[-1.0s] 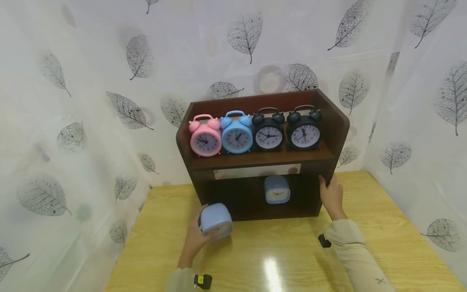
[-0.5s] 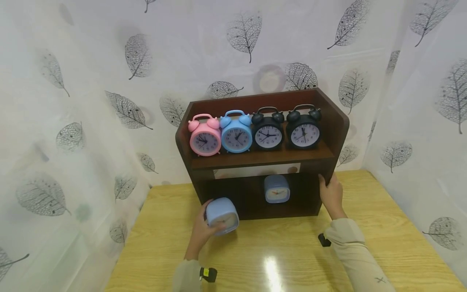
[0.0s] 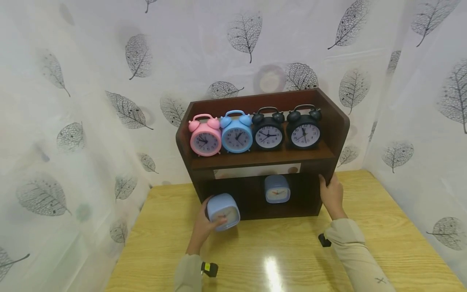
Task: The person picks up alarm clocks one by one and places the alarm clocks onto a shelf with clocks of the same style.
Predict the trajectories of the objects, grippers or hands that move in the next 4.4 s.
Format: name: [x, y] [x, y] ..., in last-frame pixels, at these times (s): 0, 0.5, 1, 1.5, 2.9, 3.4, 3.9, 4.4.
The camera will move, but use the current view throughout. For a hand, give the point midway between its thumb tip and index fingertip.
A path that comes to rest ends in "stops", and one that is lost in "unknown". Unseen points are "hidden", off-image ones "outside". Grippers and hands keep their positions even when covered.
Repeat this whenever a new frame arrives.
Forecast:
light blue square alarm clock: [223, 212] [231, 204] [240, 199] [243, 195] [250, 193] stops
left hand: [219, 208] [227, 201] [236, 195] [240, 192] [247, 190] [246, 190] stops

